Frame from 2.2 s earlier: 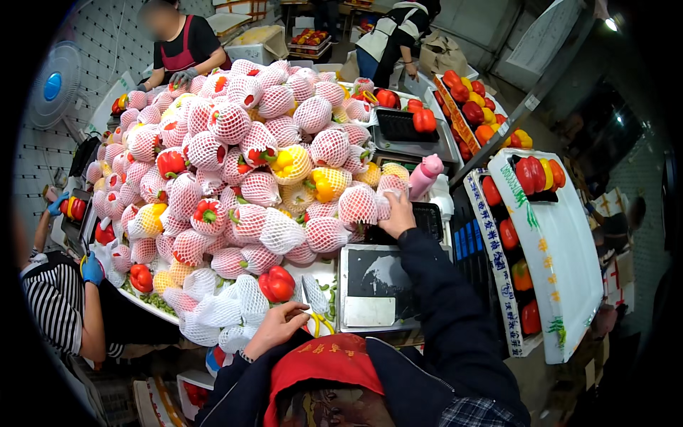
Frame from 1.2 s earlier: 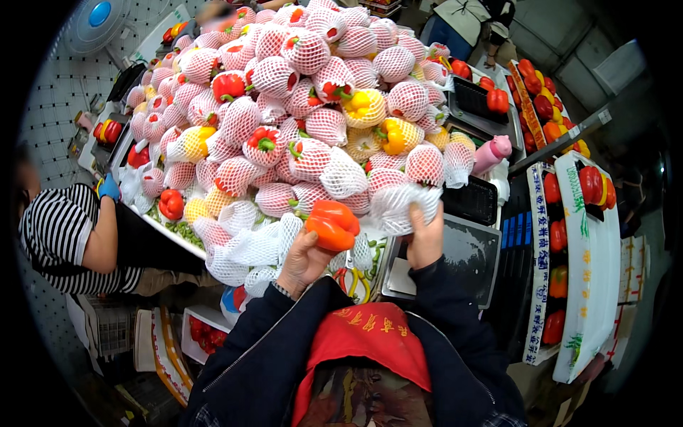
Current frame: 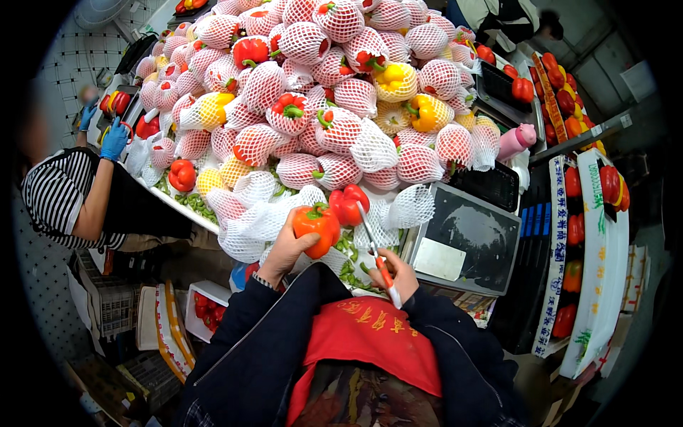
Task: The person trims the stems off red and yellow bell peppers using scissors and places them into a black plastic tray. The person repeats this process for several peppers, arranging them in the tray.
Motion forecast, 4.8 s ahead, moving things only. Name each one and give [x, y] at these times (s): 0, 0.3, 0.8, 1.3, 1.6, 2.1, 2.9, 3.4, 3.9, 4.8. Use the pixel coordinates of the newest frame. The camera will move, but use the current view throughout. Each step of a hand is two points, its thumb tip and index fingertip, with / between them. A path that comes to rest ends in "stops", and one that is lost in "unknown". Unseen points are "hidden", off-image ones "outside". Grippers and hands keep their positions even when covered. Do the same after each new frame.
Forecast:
orange-red bell pepper: [317, 230] [323, 231] [336, 231] [444, 233] [452, 241] [464, 255] stops
red bell pepper: [349, 204] [349, 204] [349, 204] [349, 204] [349, 204] [349, 204] [349, 203] [375, 209] [399, 225] [416, 221]
orange and yellow scissors: [377, 254] [367, 262] [397, 255] [502, 266] [506, 275] [497, 271] [484, 266] [491, 277] [447, 269] [487, 285]
left hand: [318, 235]/[312, 210] [331, 247]/[322, 212] [316, 204]/[346, 214] [448, 249]/[439, 209] [454, 237]/[475, 216] [423, 206]/[422, 195] [360, 216]/[337, 184] [343, 187]/[383, 203] [376, 207]/[404, 215] [416, 250]/[402, 184]
right hand: [367, 275]/[373, 254] [363, 283]/[370, 252] [383, 268]/[391, 249] [483, 270]/[487, 259] [487, 278]/[490, 267] [480, 276]/[482, 265] [466, 269]/[479, 260] [473, 280]/[492, 262] [444, 288]/[454, 262] [465, 292]/[486, 274]

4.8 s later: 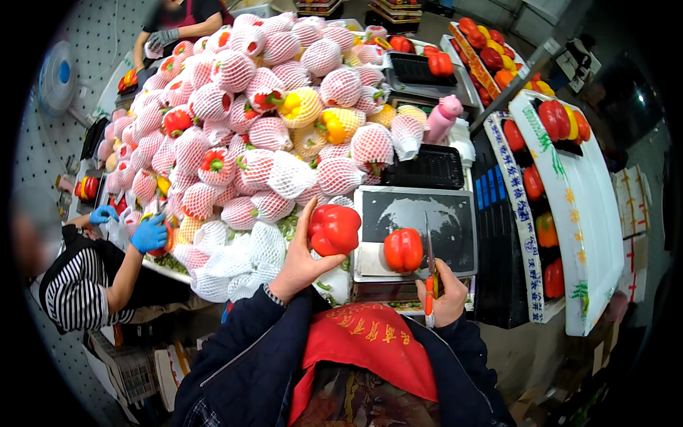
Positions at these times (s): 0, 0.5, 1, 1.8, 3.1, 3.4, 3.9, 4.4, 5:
red bell pepper: [334, 231] [443, 212] stops
yellow bell pepper: [300, 107] [300, 107] [300, 107] [297, 106] [302, 211] [303, 245] [297, 277] [287, 274] [229, 237]
orange and yellow scissors: [431, 271] [479, 277] [475, 270] [462, 261] [423, 247] [336, 243] [319, 257] [323, 251] [314, 264]
white foam net sleeve: [304, 108] [304, 108] [304, 108] [298, 106] [303, 214] [304, 245] [297, 276] [283, 276] [278, 267]
left hand: [345, 257]/[316, 200] [434, 233]/[447, 189] [401, 168]/[397, 156] [334, 120]/[333, 106] [276, 191]/[302, 182] [275, 217]/[307, 211] [272, 244]/[303, 245] [274, 243]/[310, 243] [200, 240]/[220, 223]
right hand: [418, 284]/[434, 259] [461, 287]/[475, 272] [459, 277]/[471, 263] [447, 269]/[462, 253] [406, 261]/[424, 230] [322, 254]/[340, 213] [308, 264]/[311, 236] [310, 271]/[304, 238] [302, 275]/[310, 246]

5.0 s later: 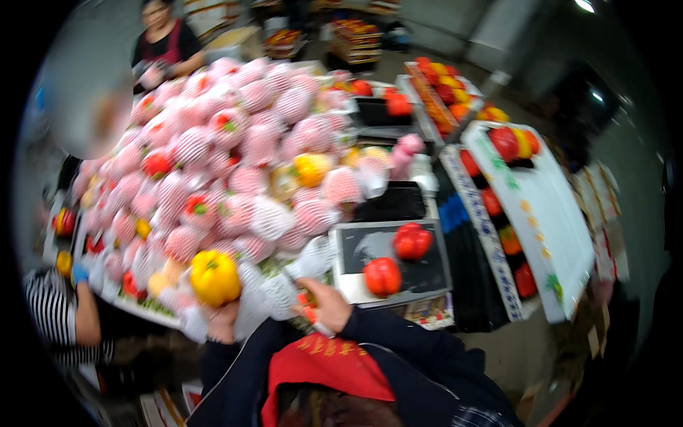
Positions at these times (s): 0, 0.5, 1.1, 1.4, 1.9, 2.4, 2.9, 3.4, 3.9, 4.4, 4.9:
yellow bell pepper: [216, 278] [243, 280] [241, 293] [245, 292] [238, 295] [252, 293] [294, 300] [297, 294] [303, 301] [307, 300] [332, 285]
left hand: [189, 280]/[207, 264] [215, 273]/[240, 259] [222, 272]/[251, 269] [216, 276]/[252, 273] [208, 296]/[234, 277] [230, 295]/[249, 271] [290, 306]/[288, 271] [278, 278]/[298, 274] [288, 286]/[303, 281] [299, 293]/[296, 276] [340, 323]/[305, 262]
right hand: [293, 309]/[298, 282] [309, 312]/[304, 288] [316, 313]/[300, 292] [316, 317]/[302, 296] [299, 311]/[308, 288] [292, 292]/[295, 267] [316, 264]/[299, 265] [323, 281]/[311, 265] [309, 291]/[314, 278] [328, 271]/[315, 268] [356, 259]/[323, 262]

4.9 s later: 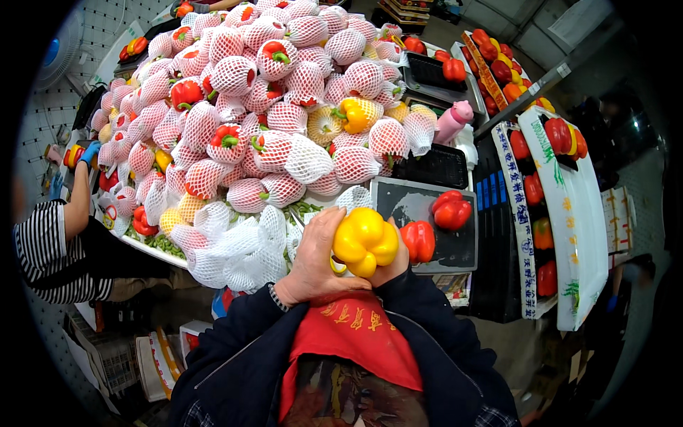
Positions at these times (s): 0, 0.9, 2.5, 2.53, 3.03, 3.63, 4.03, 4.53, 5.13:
yellow bell pepper: [365, 241] [404, 200] [402, 204] [402, 204] [402, 204] [402, 204] [402, 204] [402, 204] [355, 198]
black plastic tray: [431, 167] [431, 167] [422, 168] [422, 168] [423, 167] [435, 166] [431, 145] [318, 177] [327, 232]
left hand: [367, 285]/[342, 212] [400, 223]/[388, 172] [315, 227]/[312, 222] [315, 227]/[312, 221] [308, 216]/[306, 216] [308, 220]/[307, 217] [323, 186]/[344, 193] [281, 199]/[284, 187] [292, 218]/[306, 212]
right hand: [391, 217]/[356, 215] [486, 262]/[478, 254] [436, 191]/[435, 184] [436, 191]/[435, 184] [438, 189]/[437, 186] [464, 156]/[463, 152] [468, 164]/[468, 160] [404, 206]/[413, 171] [352, 230]/[365, 189]

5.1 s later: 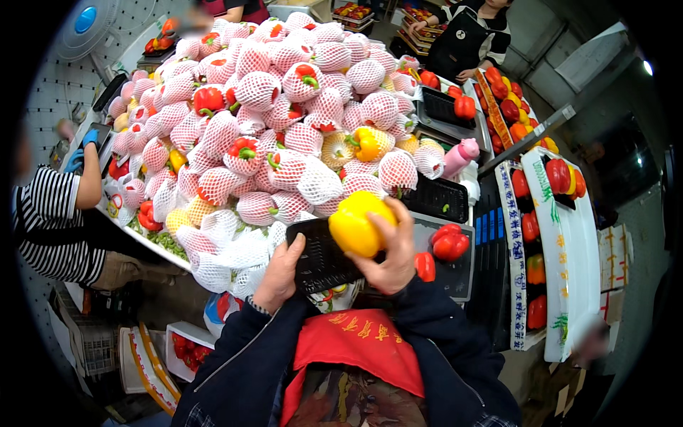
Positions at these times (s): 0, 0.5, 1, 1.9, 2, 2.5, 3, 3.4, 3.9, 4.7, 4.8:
orange-red bell pepper: [424, 267] [424, 267] [411, 271] [286, 265] [283, 265] [296, 255] [295, 254] [332, 260] [343, 264] stops
yellow bell pepper: [362, 223] [407, 214] [413, 229] [413, 229] [413, 229] [413, 229] [407, 228] [380, 238] [382, 253] [376, 257] [378, 257]
black plastic tray: [330, 252] [312, 231] [312, 221] [327, 237] [324, 236] [332, 226] [325, 233] [359, 245] [372, 254] stops
left hand: [299, 235]/[312, 231] [271, 234]/[279, 228] [267, 229]/[277, 221] [290, 271]/[288, 244] [291, 268]/[286, 246] [292, 264]/[287, 242] [287, 261]/[285, 239] [319, 263]/[325, 245] [337, 264]/[337, 249] [330, 263]/[333, 248] [331, 263]/[334, 248]
right hand: [355, 252]/[373, 215] [403, 224]/[416, 194] [405, 264]/[423, 240] [301, 287]/[278, 253] [298, 284]/[279, 250] [296, 284]/[300, 236] [400, 233]/[410, 208] [378, 252]/[404, 224] [370, 276]/[391, 251] [438, 242]/[457, 222] [449, 238]/[459, 223]

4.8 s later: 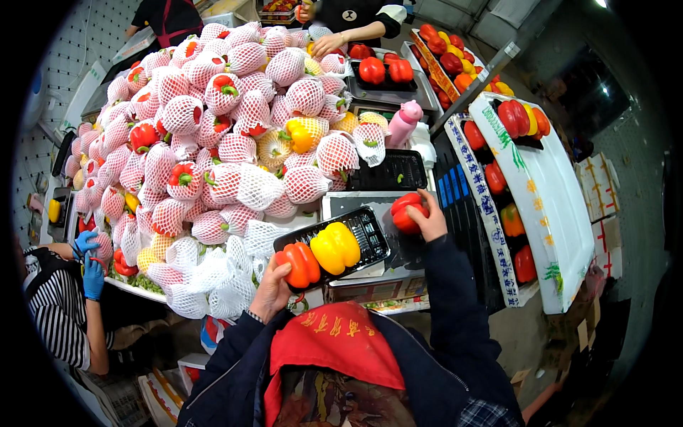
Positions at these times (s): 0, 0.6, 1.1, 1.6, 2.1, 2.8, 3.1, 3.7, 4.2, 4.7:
orange-red bell pepper: [298, 265] [299, 259] [339, 229] [529, 153] [521, 167] [534, 162] stops
red bell pepper: [409, 212] [375, 230] [437, 220] [587, 173] [562, 177] [543, 151] [553, 148] stops
yellow bell pepper: [335, 248] [337, 245] [389, 227] [560, 170] [544, 178] [537, 160] [547, 157] stops
black plastic tray: [332, 250] [336, 248] [387, 230] [549, 176] [536, 182] [532, 170] [542, 170] stops
left hand: [290, 265]/[292, 248] [294, 258]/[292, 244] [323, 226]/[324, 208] [548, 144]/[520, 138] [541, 158]/[515, 143] [528, 168]/[526, 140] [503, 177]/[510, 151] [364, 206]/[361, 200] [358, 228]/[356, 225] [306, 266]/[303, 261]
right hand: [407, 209]/[417, 190] [382, 231]/[383, 212] [429, 229]/[447, 197] [593, 166]/[579, 161] [565, 163]/[552, 170] [550, 142]/[540, 146] [555, 153]/[556, 154] [535, 189]/[535, 189] [536, 190]/[536, 191] [397, 211]/[396, 202]

